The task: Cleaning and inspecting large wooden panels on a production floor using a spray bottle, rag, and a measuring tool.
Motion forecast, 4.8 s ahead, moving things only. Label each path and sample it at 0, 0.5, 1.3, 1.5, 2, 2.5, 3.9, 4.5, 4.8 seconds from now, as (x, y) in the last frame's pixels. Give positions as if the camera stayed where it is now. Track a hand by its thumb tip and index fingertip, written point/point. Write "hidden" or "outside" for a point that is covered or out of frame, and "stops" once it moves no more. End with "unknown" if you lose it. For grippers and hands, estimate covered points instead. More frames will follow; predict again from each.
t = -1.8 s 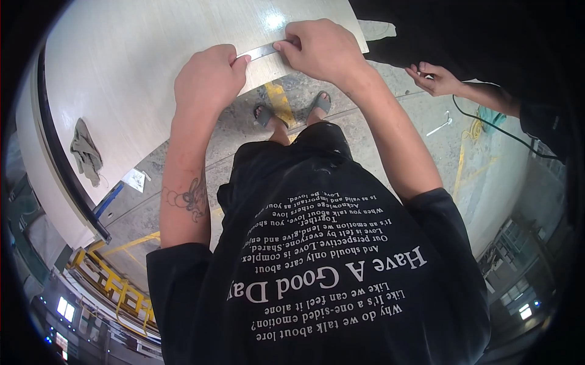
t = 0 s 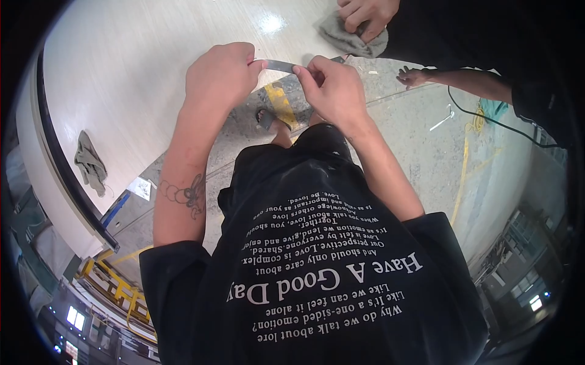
metal scraper blade: (280, 66) (273, 74) (267, 73) (270, 86) (355, 43) (335, 48) (312, 63) (292, 117) (300, 104)
left hand: (261, 63)/(245, 65) (254, 72)/(237, 75) (249, 72)/(232, 79) (254, 80)/(235, 87) (341, 30)/(323, 24) (323, 34)/(307, 28) (297, 49)/(283, 43) (283, 129)/(281, 134) (280, 138)/(280, 144)
right hand: (297, 70)/(312, 77) (288, 81)/(304, 88) (285, 78)/(300, 85) (291, 88)/(305, 95) (367, 53)/(369, 70) (346, 60)/(350, 77) (321, 77)/(329, 95) (302, 131)/(312, 138) (322, 119)/(329, 130)

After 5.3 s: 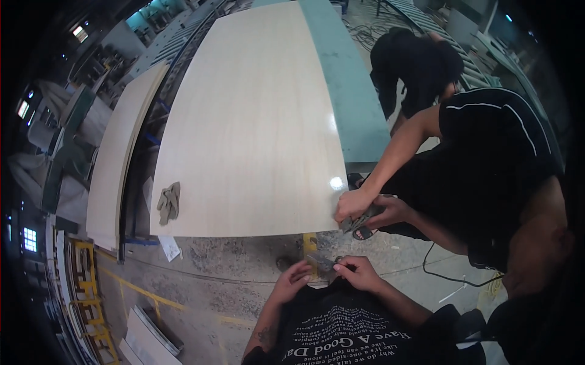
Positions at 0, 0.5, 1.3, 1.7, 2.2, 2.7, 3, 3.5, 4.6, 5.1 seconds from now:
metal scraper blade: (322, 261) (249, 267) hidden hidden hidden hidden hidden hidden hidden hidden
gray-green rag: (168, 203) (168, 203) (161, 232) (265, 209) (206, 217) (244, 223) (343, 219) (253, 229) (197, 211) (332, 231)
left hand: (307, 274)/(303, 260) (246, 272)/(251, 272) (199, 321)/(201, 325) (158, 310)/(160, 313) (135, 210)/(138, 210) (142, 219)/(143, 215) (149, 237)/(150, 231) (163, 274)/(164, 268) (161, 264)/(163, 263) (151, 273)/(154, 278)
right hand: (335, 267)/(338, 271) (260, 282)/(264, 282) (163, 242)/(155, 223) (261, 208)/(269, 200) (200, 220)/(205, 209) (237, 227)/(245, 213) (320, 218)/(334, 206) (241, 240)/(243, 221) (188, 221)/(189, 211) (309, 235)/(313, 228)

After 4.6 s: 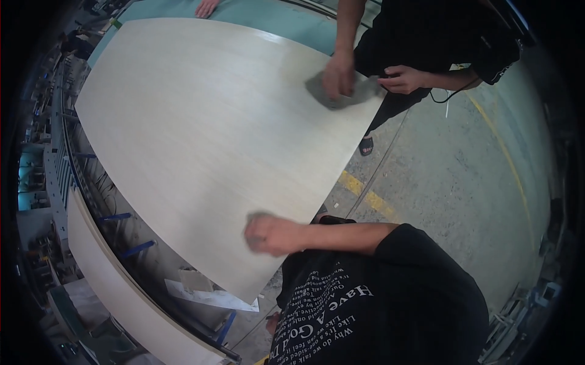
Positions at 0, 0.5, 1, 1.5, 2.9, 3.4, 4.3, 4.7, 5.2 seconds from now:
metal scraper blade: hidden hidden hidden (293, 327) hidden hidden (82, 173) (79, 120) (92, 64)
gray-green rag: (256, 232) (370, 115) (350, 117) (288, 99) (117, 165) (102, 112) (89, 80) (93, 77) (120, 36)
left hand: (269, 314)/(268, 313) (272, 330)/(278, 330) (287, 331)/(290, 331) (297, 323)/(301, 322) (195, 299)/(186, 292) (132, 244)/(132, 243) (87, 169)/(88, 173) (81, 118)/(82, 120) (91, 67)/(94, 63)
right hand: (262, 247)/(252, 238) (360, 136)/(358, 128) (348, 131)/(346, 114) (280, 116)/(276, 96) (120, 163)/(115, 154) (99, 112)/(102, 104) (88, 83)/(90, 77) (92, 79)/(95, 73) (119, 34)/(124, 30)

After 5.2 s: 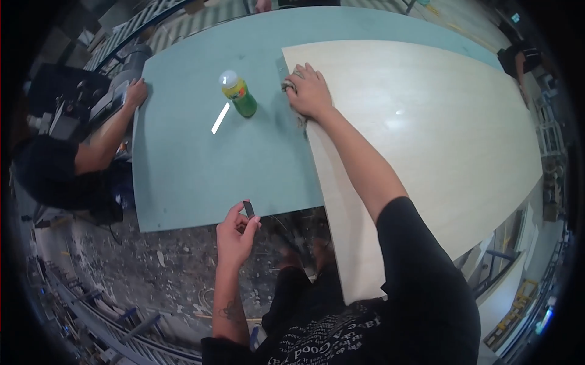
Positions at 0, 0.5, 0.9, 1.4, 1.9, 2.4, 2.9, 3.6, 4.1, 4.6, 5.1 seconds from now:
metal scraper blade: (250, 211) (264, 161) (267, 163) (267, 164) (267, 163) (269, 165) (268, 159) stops
gray-green rag: (294, 96) (355, 183) (352, 71) (288, 92) (283, 86) (283, 88) (283, 86) (328, 49) (313, 68) (301, 70) (312, 73)
green and yellow plastic bottle: (239, 95) (239, 95) (239, 95) (239, 95) (239, 95) (239, 95) (239, 95) (239, 95) (283, 74) (272, 79) (284, 79)
left hand: (255, 219)/(247, 205) (271, 168)/(268, 169) (270, 166)/(264, 171) (270, 172)/(265, 178) (272, 173)/(264, 179) (271, 175)/(267, 180) (203, 200)/(193, 189) (220, 182)/(186, 159) (288, 90)/(272, 77) (279, 93)/(265, 86) (295, 93)/(279, 89)
right hand: (290, 92)/(290, 80) (347, 183)/(355, 178) (346, 63)/(361, 54) (276, 69)/(280, 51) (277, 66)/(278, 48) (283, 87)/(280, 66) (280, 72)/(278, 52) (343, 33)/(319, 26) (339, 56)/(308, 41) (324, 57)/(297, 45) (330, 60)/(309, 50)

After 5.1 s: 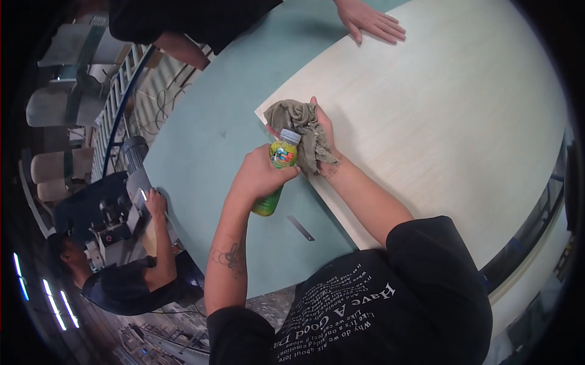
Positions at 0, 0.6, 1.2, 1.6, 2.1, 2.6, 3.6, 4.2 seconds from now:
gray-green rag: (302, 130) (287, 152) (275, 124) (274, 122) (276, 124) (301, 140) (280, 134) (289, 126)
green and yellow plastic bottle: (277, 171) (197, 169) (210, 174) (214, 173) (211, 176) (212, 179) (210, 173) (207, 169)
left hand: (296, 171)/(280, 165) (213, 154)/(199, 154) (205, 174)/(195, 165) (208, 175)/(196, 166) (210, 177)/(200, 169) (223, 173)/(206, 169) (216, 169)/(202, 162) (217, 163)/(202, 160)
right hand: (313, 99)/(284, 103) (288, 155)/(278, 128) (279, 134)/(269, 114) (282, 128)/(268, 111) (284, 116)/(277, 114) (306, 138)/(297, 130) (289, 127)/(277, 121) (298, 119)/(286, 112)

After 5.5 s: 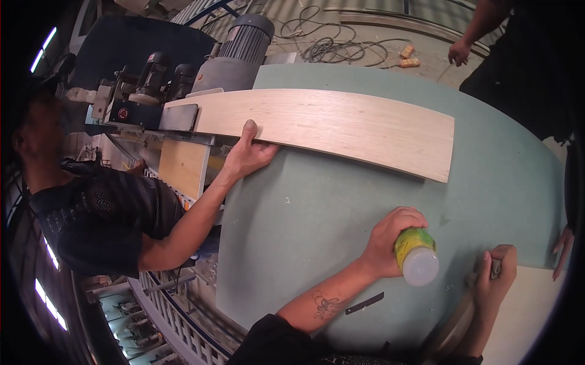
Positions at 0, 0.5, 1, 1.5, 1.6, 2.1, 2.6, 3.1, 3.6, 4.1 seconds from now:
gray-green rag: (492, 269) (463, 324) (477, 272) (482, 285) (488, 262) (498, 255) (497, 249) (487, 245) (479, 266) (462, 263)
green and yellow plastic bottle: (415, 251) (405, 246) (414, 257) (431, 270) (433, 265) (442, 275) (448, 269) (388, 230) (405, 205) (400, 188)
left hand: (431, 248)/(422, 224) (425, 243)/(417, 219) (426, 249)/(418, 228) (427, 271)/(428, 251) (428, 270)/(428, 250) (434, 278)/(437, 258) (433, 274)/(440, 247) (420, 247)/(415, 214) (430, 233)/(423, 205) (369, 268)/(356, 224)
right hand: (490, 255)/(493, 258) (470, 308)/(477, 304) (489, 275)/(496, 255) (487, 281)/(499, 261) (493, 265)/(503, 243) (499, 256)/(512, 233) (498, 255)/(503, 230) (482, 254)/(493, 225) (478, 259)/(487, 241) (466, 259)/(481, 241)

